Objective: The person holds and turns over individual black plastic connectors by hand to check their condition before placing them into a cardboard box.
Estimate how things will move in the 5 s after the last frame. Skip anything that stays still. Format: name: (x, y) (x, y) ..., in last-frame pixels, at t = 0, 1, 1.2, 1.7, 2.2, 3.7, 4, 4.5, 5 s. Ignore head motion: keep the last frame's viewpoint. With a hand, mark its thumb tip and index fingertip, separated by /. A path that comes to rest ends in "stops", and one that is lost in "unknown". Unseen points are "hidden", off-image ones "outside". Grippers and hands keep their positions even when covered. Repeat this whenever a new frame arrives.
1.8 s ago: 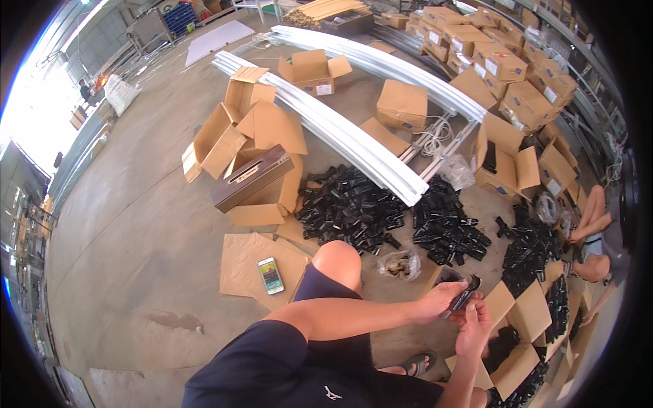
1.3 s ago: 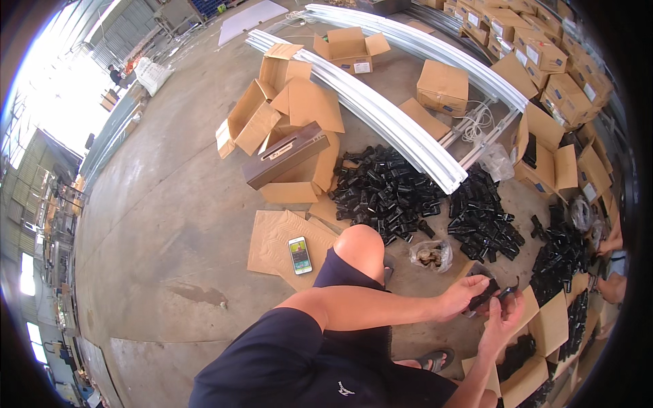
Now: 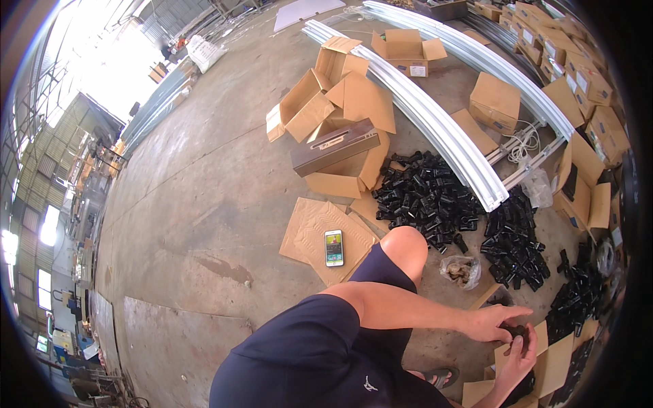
black plastic T-shaped connector: (516, 335) (514, 335) (518, 340) (514, 338) (517, 329) (515, 296) (509, 298) (501, 317) (491, 320)
left hand: (506, 338)/(529, 311) (501, 342)/(514, 333) (503, 347)/(517, 336) (500, 346)/(515, 333) (497, 338)/(514, 325) (501, 304)/(518, 258) (493, 301)/(521, 270) (483, 312)/(521, 294) (481, 317)/(520, 303)
right hand: (522, 336)/(527, 325) (521, 338)/(524, 331) (526, 340)/(529, 333) (520, 341)/(528, 331) (511, 334)/(528, 324) (480, 308)/(480, 308) (483, 304)/(484, 303) (511, 316)/(515, 311) (495, 319)/(497, 316)

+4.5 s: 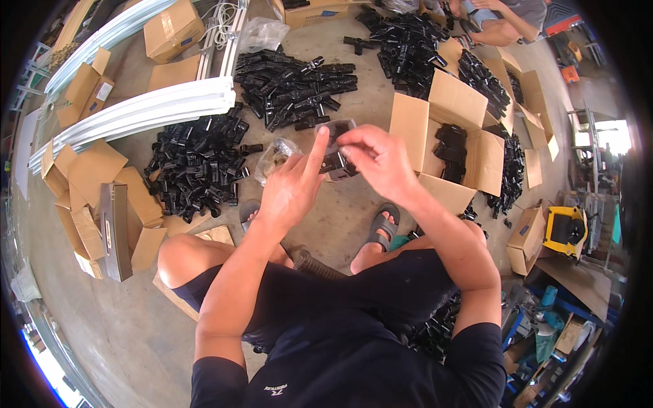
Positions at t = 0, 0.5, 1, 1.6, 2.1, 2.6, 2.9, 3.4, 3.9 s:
black plastic T-shaped connector: (338, 163) (334, 176) (331, 175) (261, 113) (220, 119) (233, 118) (284, 110) (348, 130) (351, 124)
left hand: (320, 178)/(323, 128) (324, 183)/(333, 135) (323, 180)/(335, 135) (247, 133)/(252, 116) (200, 145)/(215, 124) (220, 139)/(229, 123) (269, 129)/(275, 118) (333, 141)/(338, 131) (340, 135)/(343, 124)
right hand: (347, 148)/(344, 141) (336, 170)/(333, 166) (336, 173)/(331, 164) (328, 145)/(329, 144) (277, 177)/(280, 175) (285, 158)/(280, 154) (316, 117)/(312, 108) (364, 139)/(363, 132) (368, 134)/(367, 127)

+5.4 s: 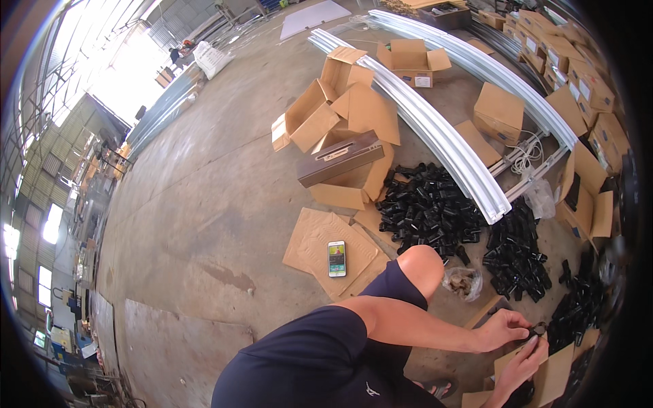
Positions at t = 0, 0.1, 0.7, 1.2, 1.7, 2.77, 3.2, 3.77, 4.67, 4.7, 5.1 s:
black plastic T-shaped connector: (535, 333) (533, 333) (534, 334) (536, 334) (534, 333) (530, 331) (528, 330) (512, 289) hidden hidden hidden
left hand: (526, 331)/(530, 329) (525, 332)/(529, 330) (527, 333)/(532, 329) (527, 335)/(531, 332) (526, 333)/(531, 328) (527, 332)/(531, 329) (521, 325)/(525, 324) (509, 282)/(509, 279) (502, 304)/(502, 287) (502, 306)/(503, 288) (498, 319)/(501, 301)
right hand: (537, 338)/(537, 337) (534, 338)/(534, 339) (536, 342)/(534, 344) (535, 343)/(534, 343) (534, 342)/(536, 340) (531, 348)/(535, 348) (509, 339)/(549, 321) unknown

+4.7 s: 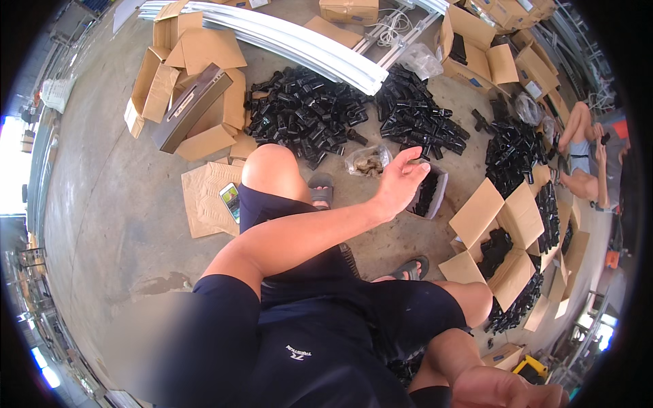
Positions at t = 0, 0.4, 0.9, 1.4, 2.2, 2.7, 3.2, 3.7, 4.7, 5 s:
left hand: (426, 166)/(419, 150) (429, 181)/(424, 165) (436, 186)/(430, 168) (436, 187)/(431, 168) (437, 188)/(433, 169) stops

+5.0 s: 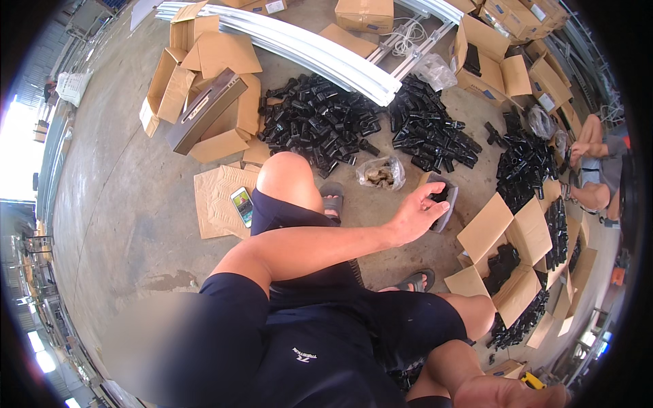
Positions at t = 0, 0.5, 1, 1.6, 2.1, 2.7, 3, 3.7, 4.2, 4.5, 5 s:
black plastic T-shaped connector: hidden hidden hidden (490, 256) (508, 237) (462, 216) (487, 213) (454, 212) (445, 202) (454, 222) (458, 230)
left hand: (446, 205)/(441, 187) (440, 208)/(441, 197) (433, 216)/(434, 215) (438, 247)/(434, 247) (450, 244)/(453, 241) (465, 210)/(477, 207) (445, 187)/(449, 189) (460, 212)/(459, 222) (455, 202)/(454, 210) (461, 208)/(459, 221) (464, 207)/(471, 209)

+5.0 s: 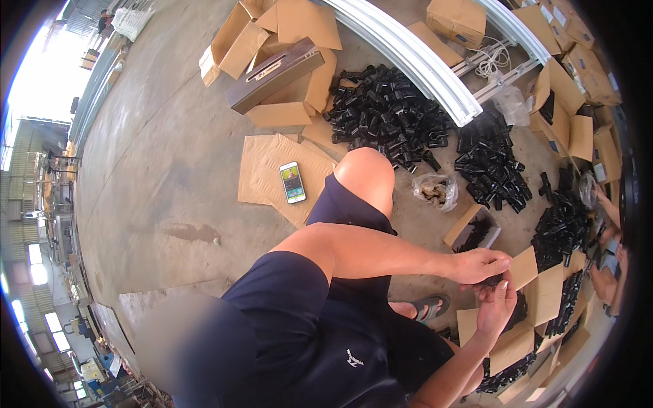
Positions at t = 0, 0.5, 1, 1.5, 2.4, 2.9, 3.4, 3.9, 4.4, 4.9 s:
black plastic T-shaped connector: (493, 279) (490, 279) (494, 283) (490, 289) (399, 288) stops
left hand: (508, 263)/(511, 264) (506, 262)/(504, 273) (502, 273)/(502, 269) (440, 202)/(448, 163) (299, 190)/(295, 192) (296, 194)/(293, 194) (299, 190)/(294, 191) (291, 192)/(284, 194) (293, 191)/(286, 190) (300, 195)/(279, 186)
right hand: (507, 280)/(501, 267) (506, 273)/(499, 265) (513, 275)/(508, 268) (518, 282)/(509, 266) (418, 267)/(426, 265) stops

